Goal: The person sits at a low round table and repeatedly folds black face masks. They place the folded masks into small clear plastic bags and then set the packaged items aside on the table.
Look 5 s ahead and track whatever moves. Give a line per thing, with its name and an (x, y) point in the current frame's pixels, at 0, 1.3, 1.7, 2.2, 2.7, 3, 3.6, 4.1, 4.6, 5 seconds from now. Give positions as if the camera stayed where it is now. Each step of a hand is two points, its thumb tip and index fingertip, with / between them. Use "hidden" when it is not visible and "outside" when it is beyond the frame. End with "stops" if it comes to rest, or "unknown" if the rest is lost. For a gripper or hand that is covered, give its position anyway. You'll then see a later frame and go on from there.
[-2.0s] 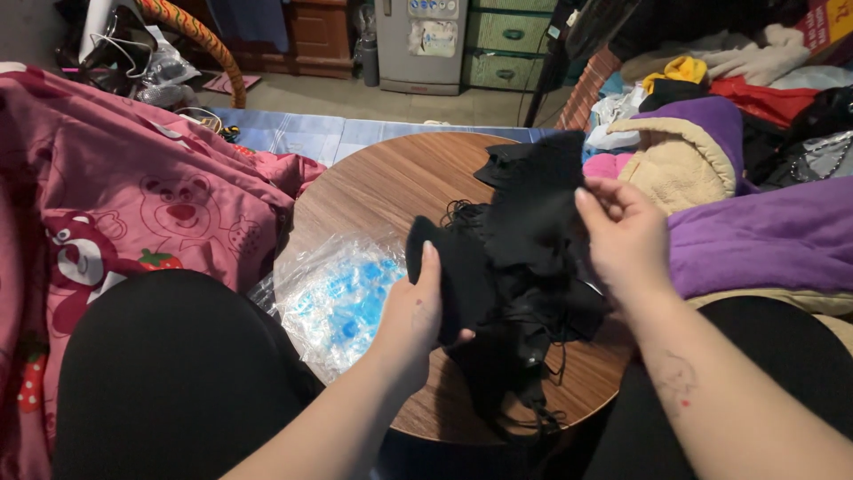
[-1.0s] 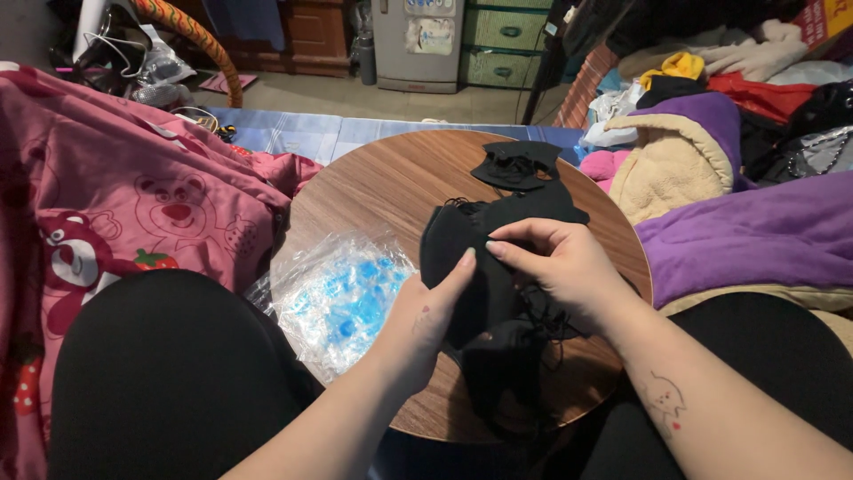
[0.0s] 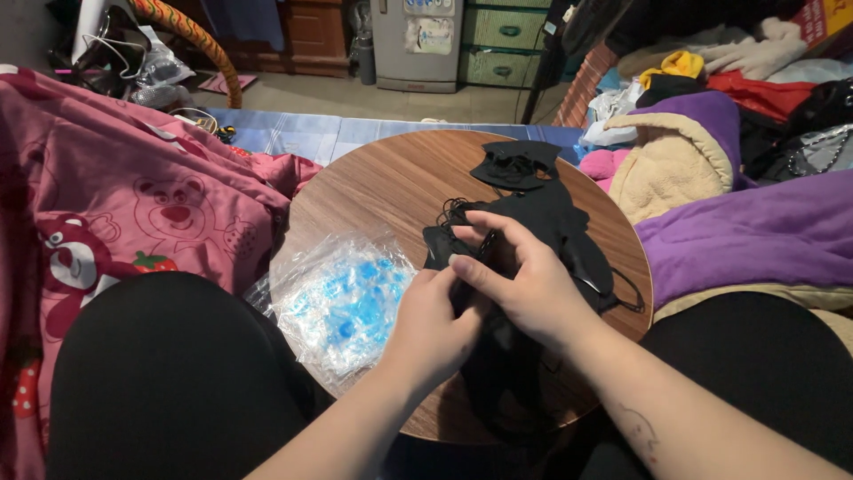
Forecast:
stack of black face masks: (476, 271) (477, 262) (475, 263) (471, 274) (454, 263) (451, 261) (442, 274) (460, 274) (471, 281) (471, 282)
black face mask: hidden hidden hidden (509, 234) (518, 236) (524, 230) (566, 207) (490, 276) hidden hidden
left hand: (486, 296)/(479, 278) (481, 288)/(477, 292) (479, 288)/(474, 293) (473, 277)/(475, 295) (455, 265)/(464, 291) (451, 254)/(465, 286) (427, 234)/(442, 277) (474, 249)/(490, 258) (487, 264)/(494, 265) (484, 266)/(493, 272)
right hand: (449, 265)/(466, 216) (455, 268)/(465, 214) (455, 267)/(465, 214) (515, 217)/(513, 229) (522, 266)/(561, 252) (543, 247)/(565, 247) (609, 178)/(603, 187) (495, 228)/(486, 217) (479, 246)/(472, 224) (480, 249)/(472, 229)

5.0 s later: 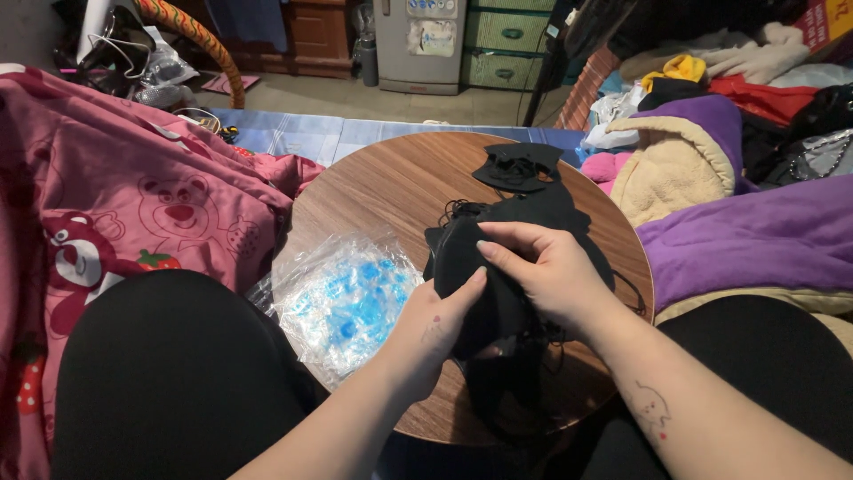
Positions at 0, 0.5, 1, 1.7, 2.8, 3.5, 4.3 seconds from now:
stack of black face masks: (473, 283) (466, 266) (472, 270) (469, 266) (470, 262) (465, 265) (441, 261)
black face mask: hidden hidden hidden hidden hidden (518, 226) (544, 214)
left hand: (486, 267)/(495, 273) (474, 268)/(477, 283) (477, 299)/(477, 286) (481, 283)/(478, 281) (480, 279)/(478, 278) (467, 267)/(473, 283) (432, 253)/(440, 280)
right hand: (482, 250)/(474, 231) (475, 240)/(480, 222) (453, 261)/(463, 230) (459, 259)/(462, 222) (463, 259)/(462, 219) (501, 236)/(525, 227) (572, 213)/(589, 211)

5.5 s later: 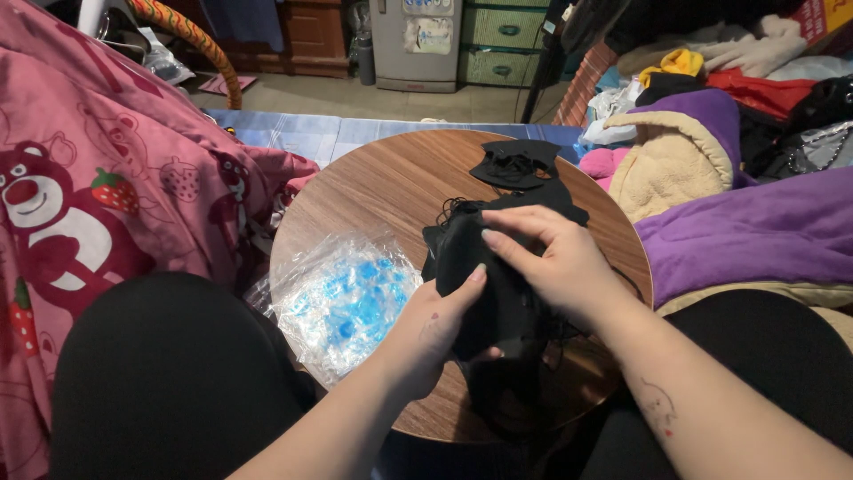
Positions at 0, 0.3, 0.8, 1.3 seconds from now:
stack of black face masks: (475, 277) (469, 275) (441, 264) (445, 263)
left hand: (488, 266)/(499, 274) (481, 260)/(487, 277) (434, 235)/(444, 270) (443, 250)/(457, 266)
right hand: (488, 241)/(480, 223) (482, 252)/(471, 231) (528, 231)/(544, 239) (539, 250)/(554, 261)

